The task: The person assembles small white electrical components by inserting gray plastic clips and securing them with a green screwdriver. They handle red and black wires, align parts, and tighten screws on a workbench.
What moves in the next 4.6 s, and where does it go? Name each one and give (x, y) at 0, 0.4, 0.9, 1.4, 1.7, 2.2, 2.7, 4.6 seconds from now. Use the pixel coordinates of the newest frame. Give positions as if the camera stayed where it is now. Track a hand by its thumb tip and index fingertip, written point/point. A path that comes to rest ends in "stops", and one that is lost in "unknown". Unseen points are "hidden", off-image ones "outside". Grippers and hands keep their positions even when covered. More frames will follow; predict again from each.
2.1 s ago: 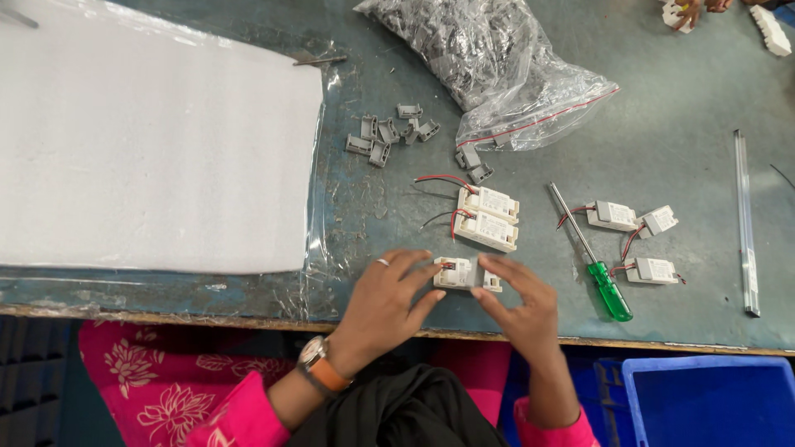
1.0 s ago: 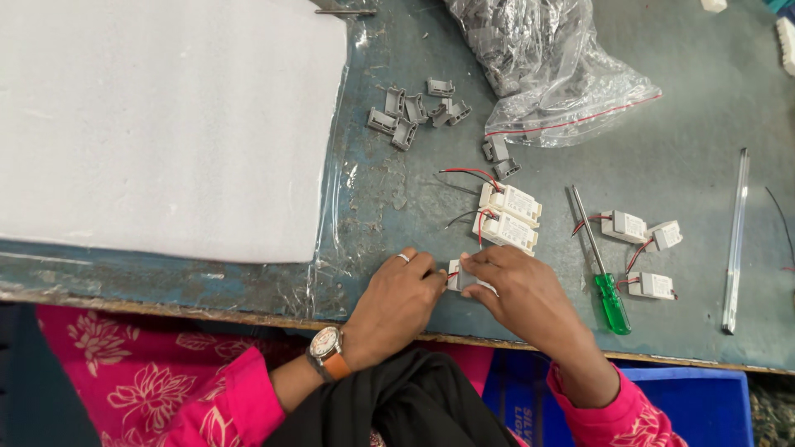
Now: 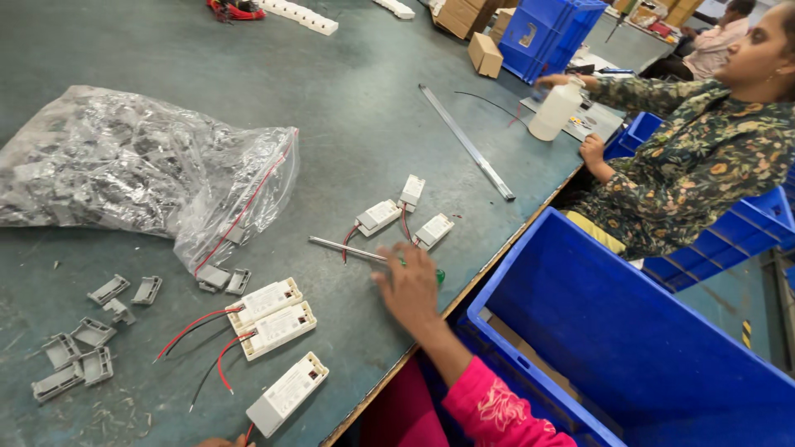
green-handled screwdriver: (383, 260) (410, 252) (403, 318) (319, 358) (371, 325) (291, 388) (391, 257) (348, 320)
white wired module: (288, 392) (296, 385) (292, 397) (284, 416) (287, 412) (294, 410) (387, 274) (399, 267)
gray plastic clip: (265, 415) (274, 406) (285, 403) (288, 409) (287, 410) (299, 407) (383, 265) hidden
left hand: (259, 427)/(245, 432) (259, 428)/(248, 432) (270, 438)/(265, 436) (267, 442)/(264, 440) (269, 446)/(266, 445) outside/(276, 437) outside/(274, 443) unknown
right hand: (375, 274)/(383, 250) (401, 253)/(399, 246) (378, 304)/(370, 334) (278, 353)/(288, 366) (303, 354)/(309, 367) (321, 410)/(296, 384) (375, 287)/(366, 267) (417, 366)/(415, 331)

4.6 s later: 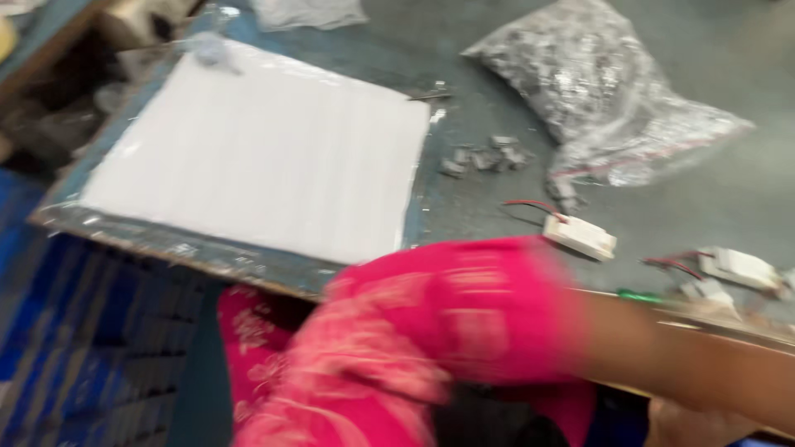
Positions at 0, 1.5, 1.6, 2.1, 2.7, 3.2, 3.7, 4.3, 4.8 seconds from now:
green-handled screwdriver: (634, 296) (634, 296) (634, 296) (634, 296) (634, 296) (634, 296) (634, 296) outside (634, 304)
white wired module: (587, 264) (587, 264) (587, 264) (548, 314) (531, 315) (518, 323) (548, 321) (559, 312) (553, 317)
gray plastic clip: hidden hidden (586, 352) (538, 308) (528, 307) (527, 310) (527, 313) (536, 308) (535, 314)
right hand: (685, 399)/(726, 375) (552, 394)/(559, 378) (569, 376)/(578, 355) (533, 329)/(534, 288) (529, 327)/(526, 301) (526, 328)/(524, 306) (681, 310)/(689, 288) outside/(777, 362) (643, 298)/(612, 320)

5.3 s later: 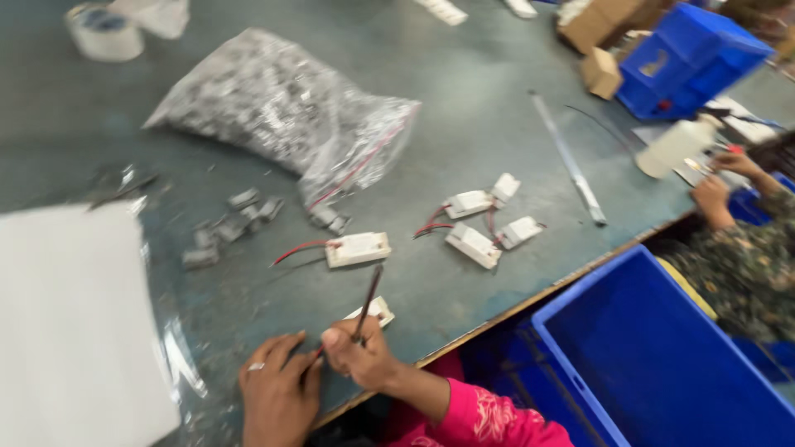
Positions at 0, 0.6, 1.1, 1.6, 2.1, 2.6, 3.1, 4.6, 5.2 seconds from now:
green-handled screwdriver: (364, 317) (338, 321) (453, 206) (338, 250) (385, 248) (423, 264) stops
white wired module: (370, 319) (351, 332) (467, 223) (490, 236) stops
white wired module: (358, 250) (358, 250) (358, 250) (349, 254) (339, 317) (339, 317) (351, 322) (363, 330) (352, 340)
gray plastic clip: (341, 341) (339, 337) (414, 281) (476, 235) stops
gray plastic clip: (251, 217) (251, 217) (251, 217) (251, 217) (247, 217) (323, 234) (344, 315) (340, 344) (326, 354)
left hand: (319, 363)/(314, 356) (317, 365)/(313, 355) (321, 369)/(315, 355) (316, 372)/(315, 364) (250, 229)/(248, 209) (304, 263)/(310, 233) (322, 357)/(299, 359) (313, 364)/(304, 365) (309, 361)/(308, 359)
right hand: (351, 314)/(357, 344) (347, 349)/(342, 326) (458, 239)/(460, 216) (352, 269)/(342, 233) (384, 276)/(385, 243) (349, 271)/(349, 243) (349, 333)/(338, 296) (341, 363)/(326, 331) (322, 368)/(310, 340)

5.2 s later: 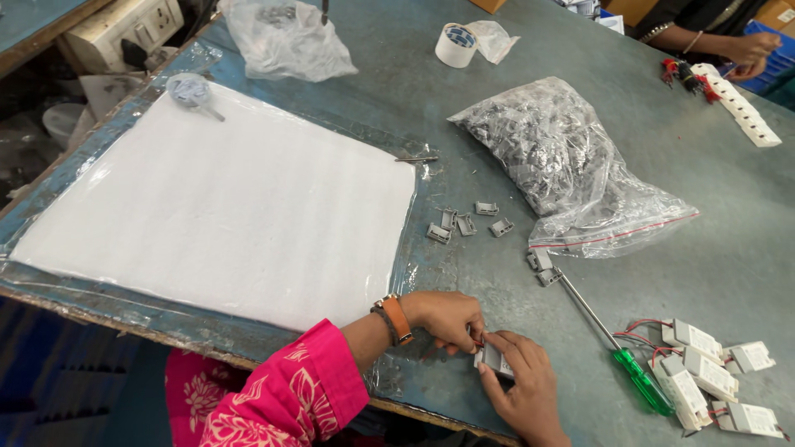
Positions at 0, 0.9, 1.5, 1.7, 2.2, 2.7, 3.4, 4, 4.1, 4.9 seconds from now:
white wired module: (499, 363) (494, 360) (496, 357) (496, 357) (493, 360) (491, 361) (492, 363) (504, 371) (504, 373) (497, 380)
right hand: (482, 366)/(488, 337) (479, 364)/(487, 334) (480, 364)/(494, 332) (479, 362)/(492, 334) (478, 365)/(487, 338) (480, 375)/(480, 342) (476, 380)/(480, 346) (489, 380)/(494, 340) (489, 382)/(494, 342) (485, 386)/(485, 355)

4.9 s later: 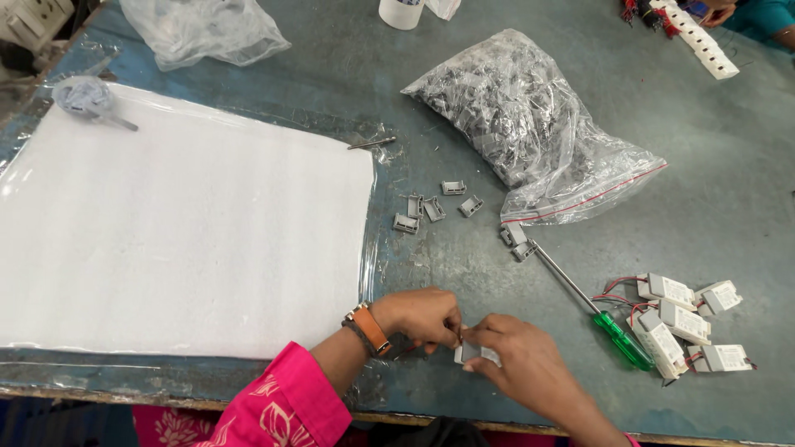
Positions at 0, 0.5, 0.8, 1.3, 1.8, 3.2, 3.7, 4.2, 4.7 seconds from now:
green-handled screwdriver: (596, 312) (596, 312) (596, 312) (607, 293) (570, 363) (533, 319) (530, 335) (529, 338) (528, 349)
white wired module: (479, 354) (472, 345) (482, 338) (487, 339) (493, 345) (479, 336) (474, 335) stops
gray plastic clip: (470, 351) (469, 341) (468, 332) (468, 337) (475, 343) (468, 337) stops
left hand: (454, 346)/(447, 346) (459, 342)/(442, 345) (471, 330)/(448, 337) (451, 337)/(447, 338) (454, 342)/(450, 343) (449, 338)/(444, 336) stops
right hand: (468, 369)/(464, 337) (467, 361)/(471, 330) (530, 336)/(542, 296) (594, 281)/(595, 280) (663, 376)/(599, 375) (513, 306)/(501, 331) (520, 316)/(505, 344) (518, 320)/(504, 346) (517, 325)/(500, 352)

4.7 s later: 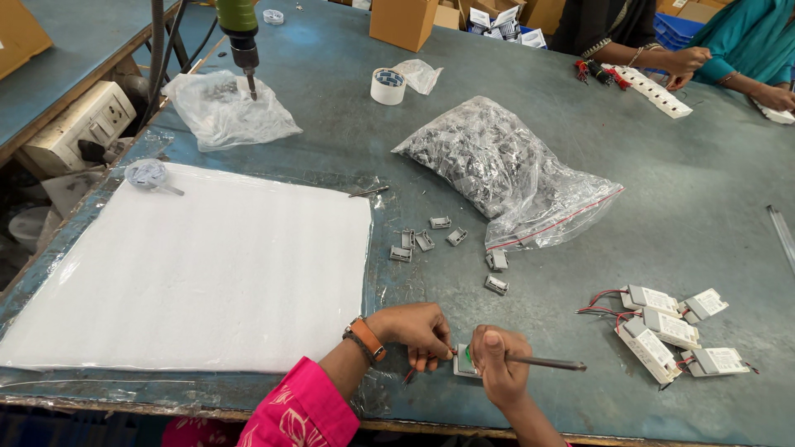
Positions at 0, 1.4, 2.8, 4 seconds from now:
green-handled screwdriver: (509, 358) (473, 355) (562, 259) (573, 300)
left hand: (446, 356)/(440, 359) (268, 286)/(266, 112) (431, 142)/(454, 120) (553, 72)/(561, 54)
right hand: (493, 334)/(486, 364) (508, 350)/(502, 364) (561, 266)/(560, 254) (573, 259)/(566, 235)

